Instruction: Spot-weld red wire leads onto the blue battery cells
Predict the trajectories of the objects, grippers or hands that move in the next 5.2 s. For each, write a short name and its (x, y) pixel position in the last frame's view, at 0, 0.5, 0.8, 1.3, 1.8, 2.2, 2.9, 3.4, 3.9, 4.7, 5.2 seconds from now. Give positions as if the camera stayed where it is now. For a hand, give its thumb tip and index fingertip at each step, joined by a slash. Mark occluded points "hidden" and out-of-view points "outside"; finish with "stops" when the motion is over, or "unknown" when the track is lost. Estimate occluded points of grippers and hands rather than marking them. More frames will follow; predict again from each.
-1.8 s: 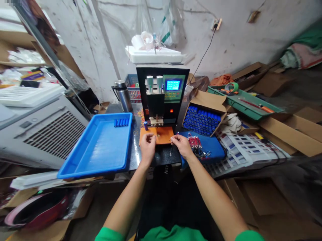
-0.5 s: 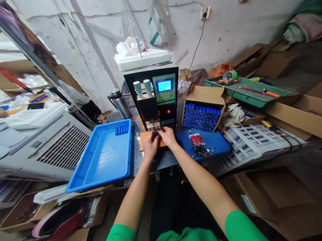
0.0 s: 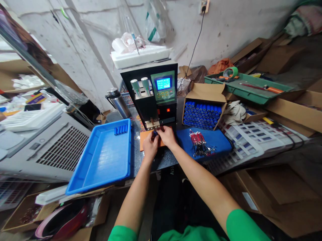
left hand: (158, 135)/(158, 132) (158, 136)/(158, 132) (158, 135)/(158, 131) (159, 136)/(159, 133) (152, 136)/(153, 134) (156, 143)/(157, 143) (160, 142)/(160, 134) (159, 136)/(158, 134) stops
right hand: (156, 128)/(157, 132) (157, 128)/(158, 132) (157, 128)/(157, 132) (160, 132)/(161, 135) (162, 131)/(165, 136) (163, 131)/(165, 136) (164, 133)/(164, 135) (164, 130)/(165, 134) (163, 130)/(164, 134) unknown

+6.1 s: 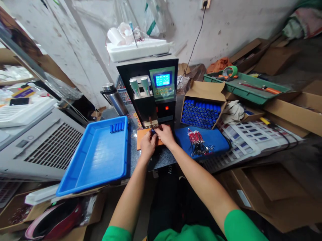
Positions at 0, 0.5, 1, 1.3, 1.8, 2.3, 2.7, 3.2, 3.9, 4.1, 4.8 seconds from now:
blue battery cell: (153, 133) (153, 133) (179, 121) (195, 100) hidden hidden hidden hidden hidden hidden hidden
red and black wire lead: hidden hidden hidden hidden hidden hidden hidden (187, 127) (203, 120) (203, 119) (172, 138)
left hand: (155, 134)/(156, 131) (156, 135)/(156, 133) (178, 125)/(178, 117) (193, 106)/(198, 99) (192, 104)/(196, 95) (187, 130)/(192, 121) (171, 146)/(171, 144) (169, 146)/(171, 146) (169, 146)/(171, 145) (171, 146)/(172, 143) (172, 141)/(172, 143)
right hand: (154, 127)/(156, 131) (169, 125)/(170, 129) (215, 124)/(213, 129) (212, 124)/(210, 130) (212, 125)/(210, 130) (213, 125)/(210, 130) (208, 124)/(208, 128) (187, 126)/(187, 126) (204, 113)/(204, 116) (205, 112)/(204, 114) (173, 132)/(174, 133)

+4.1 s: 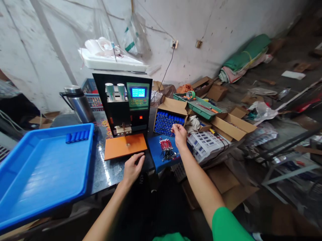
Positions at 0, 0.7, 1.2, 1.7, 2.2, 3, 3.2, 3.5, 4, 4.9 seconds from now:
bunch of blue battery cells: (79, 136) (79, 136) (79, 136) (78, 144) (78, 147) (82, 140) (83, 138) (106, 140) (111, 140) (108, 142)
red and black wire lead: (172, 130) (146, 147) (134, 149) (135, 148) (134, 148) (134, 148) (134, 147) stops
left hand: (144, 156)/(145, 154) (145, 150)/(145, 153) (125, 154)/(126, 155) (79, 140)/(69, 143) (86, 140)/(76, 142) unknown
right hand: (173, 124)/(173, 126) (147, 142)/(147, 143) (137, 148)/(140, 149) (133, 145)/(136, 149) (132, 145)/(135, 149) (132, 145)/(135, 148) (133, 144)/(135, 148) (135, 144)/(136, 148) stops

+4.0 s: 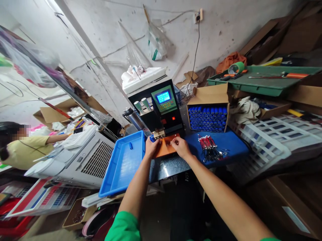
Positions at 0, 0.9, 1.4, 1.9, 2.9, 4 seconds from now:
red and black wire lead: (171, 143) (171, 142) (171, 143) (171, 142) (172, 142) (165, 138)
left hand: (159, 138)/(156, 137) (159, 141)/(151, 135) (158, 144)/(150, 141) (156, 146)/(150, 141) (166, 145)/(164, 143) (166, 142)/(166, 139)
right hand: (171, 141)/(173, 144) (172, 141)/(173, 144) (171, 142)/(173, 144) (171, 141)/(173, 144) (171, 141)/(173, 143) (165, 136)/(165, 139)

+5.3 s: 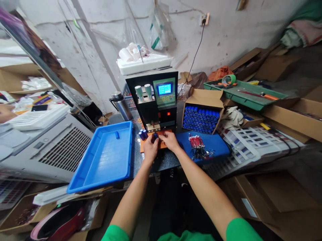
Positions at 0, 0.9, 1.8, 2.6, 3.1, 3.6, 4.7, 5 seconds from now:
left hand: (159, 138)/(158, 136) (156, 144)/(157, 144) (160, 147)/(161, 137) (159, 137)/(158, 133) stops
right hand: (159, 135)/(162, 139) (160, 137)/(162, 140) (164, 132)/(165, 135) (164, 132)/(164, 135) (160, 131)/(161, 136) stops

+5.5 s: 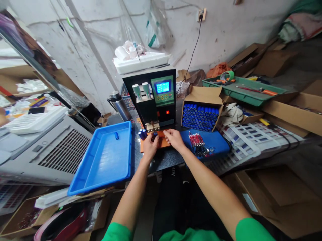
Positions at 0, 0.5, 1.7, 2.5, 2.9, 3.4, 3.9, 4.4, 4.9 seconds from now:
blue battery cell: (154, 135) (169, 132) hidden hidden hidden hidden hidden hidden hidden
red and black wire lead: hidden hidden hidden (189, 132) (195, 125) (184, 135) (173, 148) (168, 151) (173, 151)
left hand: (158, 135)/(158, 134) (172, 133)/(170, 128) (198, 118)/(200, 107) (173, 153)/(175, 152) (173, 152)/(175, 151) (174, 148)/(175, 144) (173, 151)/(173, 152) (157, 148)/(156, 149) (142, 138)/(140, 137)
right hand: (162, 131)/(165, 135) (214, 125)/(212, 130) (212, 128)/(210, 133) (189, 131)/(189, 132) (195, 121)/(196, 124) (184, 132)/(185, 133) (173, 143)/(173, 144) (168, 149)/(170, 151) (172, 148)/(174, 151)

